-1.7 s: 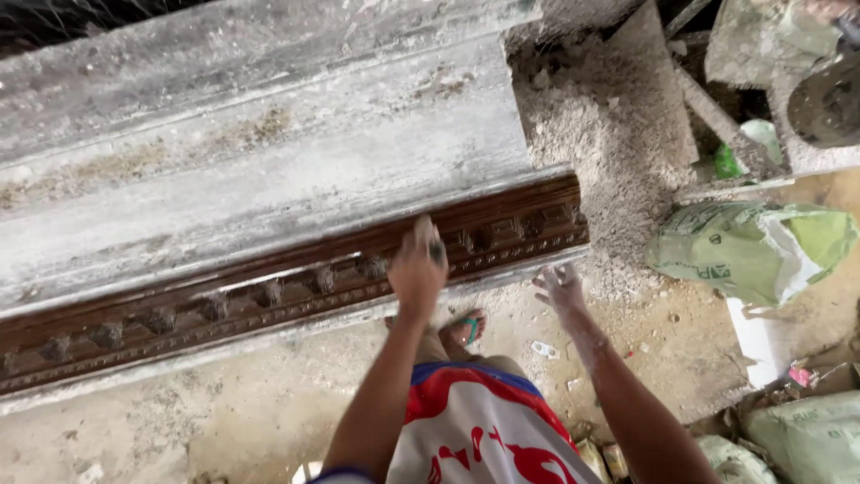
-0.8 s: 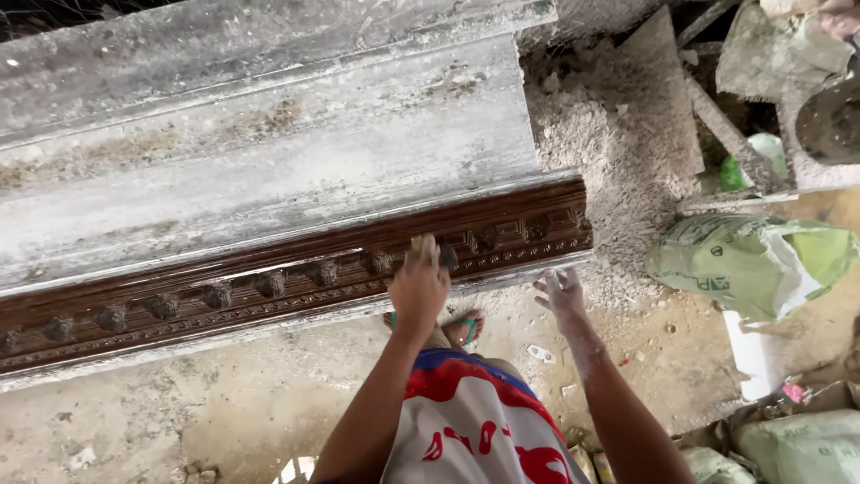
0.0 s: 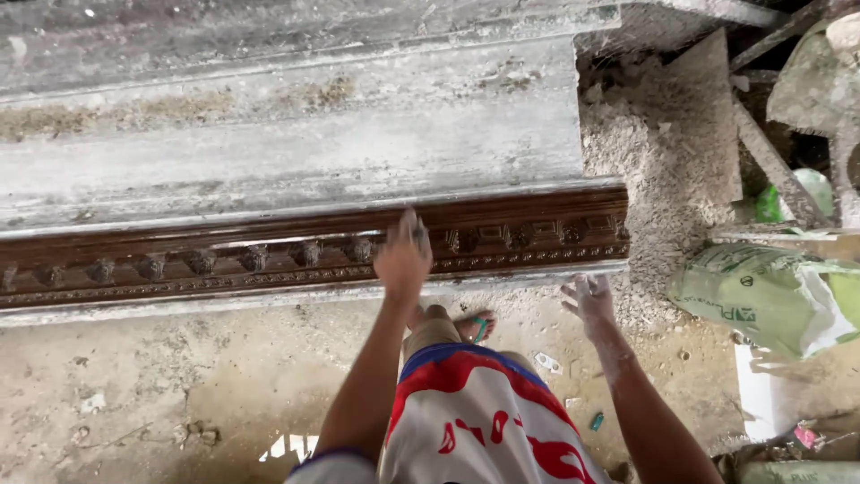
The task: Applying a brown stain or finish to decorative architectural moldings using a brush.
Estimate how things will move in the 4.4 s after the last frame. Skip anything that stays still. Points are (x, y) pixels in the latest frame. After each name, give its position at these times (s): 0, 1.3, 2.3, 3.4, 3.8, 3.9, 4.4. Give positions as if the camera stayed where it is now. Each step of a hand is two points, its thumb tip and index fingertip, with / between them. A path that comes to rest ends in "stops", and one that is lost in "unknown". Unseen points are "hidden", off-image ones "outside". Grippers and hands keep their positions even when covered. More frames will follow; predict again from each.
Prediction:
small paintbrush with dark-tipped handle: (418, 234) (363, 270) (317, 223) (280, 237) (265, 237) (306, 247) (247, 241)
left hand: (421, 228)/(412, 217) (369, 257)/(363, 250) (324, 230)/(311, 222) (294, 246)/(267, 226) (268, 240)/(253, 232) (303, 248)/(286, 230) (266, 252)/(237, 229)
right hand: (578, 276)/(600, 270) (563, 305)/(573, 302) (439, 199)/(446, 189) (412, 190)/(416, 186) (341, 198)/(335, 183) (338, 196)/(333, 179) (347, 186)/(341, 173)

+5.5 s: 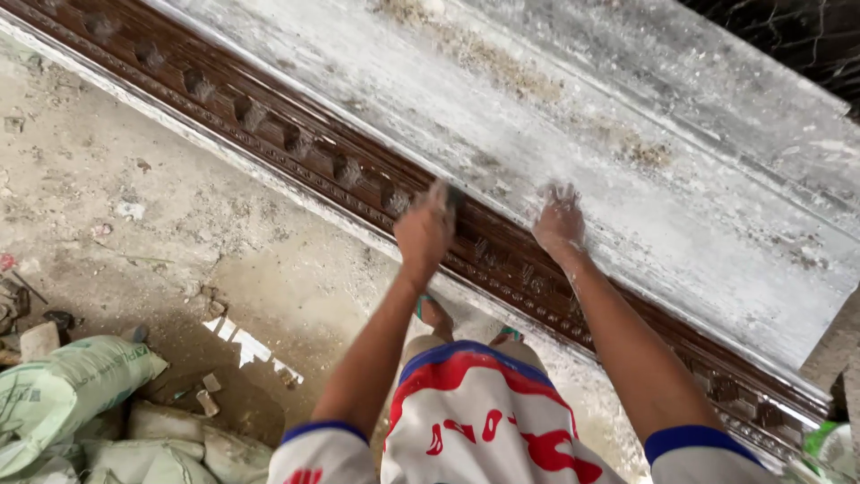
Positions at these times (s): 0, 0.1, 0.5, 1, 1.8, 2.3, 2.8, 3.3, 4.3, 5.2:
small paintbrush with dark-tipped handle: (445, 200) (461, 232) (445, 214) (399, 187) (408, 178) (371, 165) (336, 149) (308, 138) (259, 93) (240, 92)
left hand: (453, 206)/(447, 188) (457, 233)/(459, 205) (441, 211)/(439, 198) (400, 185)/(401, 173) (398, 171)/(396, 165) (368, 168)/(358, 156) (335, 143)/(329, 120) (306, 150)/(302, 120) (265, 105)/(268, 92) (237, 87)/(231, 67)
right hand: (534, 214)/(550, 184) (533, 212)/(552, 184) (558, 208)/(563, 180) (563, 200)/(567, 170) (540, 209)/(571, 169) (447, 164)/(454, 147) (378, 133)/(371, 125) (390, 139)/(378, 130) (417, 164)/(410, 161) (435, 109)/(435, 106)

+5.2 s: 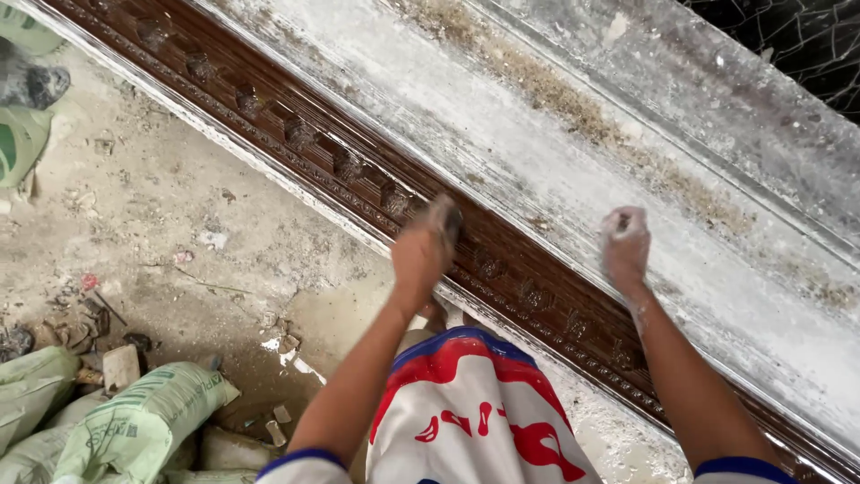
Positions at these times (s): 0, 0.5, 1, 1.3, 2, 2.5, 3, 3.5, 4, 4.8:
small paintbrush with dark-tipped handle: (449, 222) (455, 227) (449, 209) (409, 180) (351, 138) (358, 172) (300, 111) (281, 103) (280, 150) (244, 103)
left hand: (447, 217)/(443, 196) (462, 226)/(455, 225) (440, 219)/(440, 192) (404, 190)/(401, 159) (357, 150)/(355, 134) (353, 167)/(358, 150) (306, 111)/(304, 105) (288, 112)/(291, 96) (285, 143)/(276, 106) (236, 86)/(240, 69)
right hand: (609, 223)/(608, 219) (534, 194)/(525, 199) (481, 163)/(472, 161) (480, 160)/(470, 152) (483, 160)/(471, 155) (484, 161)/(470, 154) (484, 161)/(471, 156) (485, 160)/(474, 154) (369, 98)/(355, 93) (366, 97)/(356, 81)

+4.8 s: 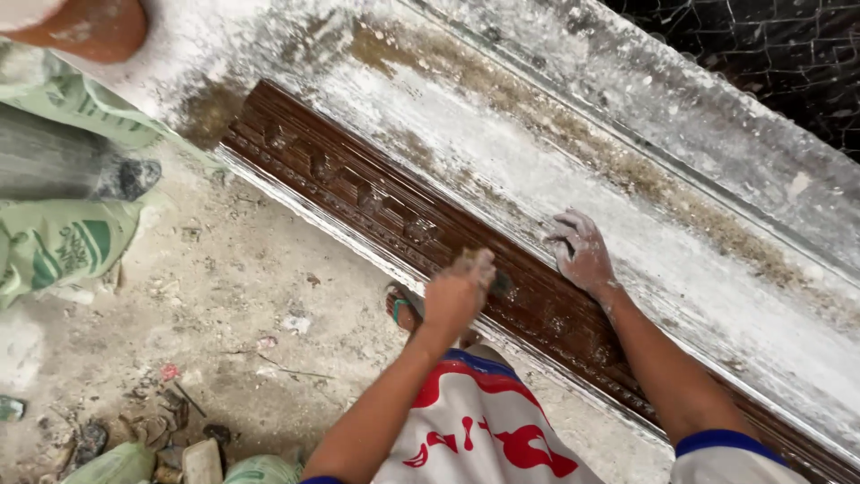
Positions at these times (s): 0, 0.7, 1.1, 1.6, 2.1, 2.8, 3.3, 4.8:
small paintbrush with dark-tipped handle: (485, 273) (425, 219) (390, 186) (391, 184) (419, 199) (362, 170) (327, 150) (263, 103)
left hand: (479, 257)/(479, 240) (425, 205)/(414, 220) (403, 196)/(394, 192) (386, 187)/(385, 178) (422, 207)/(420, 178) (370, 173)/(365, 171) (336, 154)/(339, 139) (280, 102)/(267, 122)
right hand: (562, 243)/(554, 230) (486, 183)/(478, 176) stops

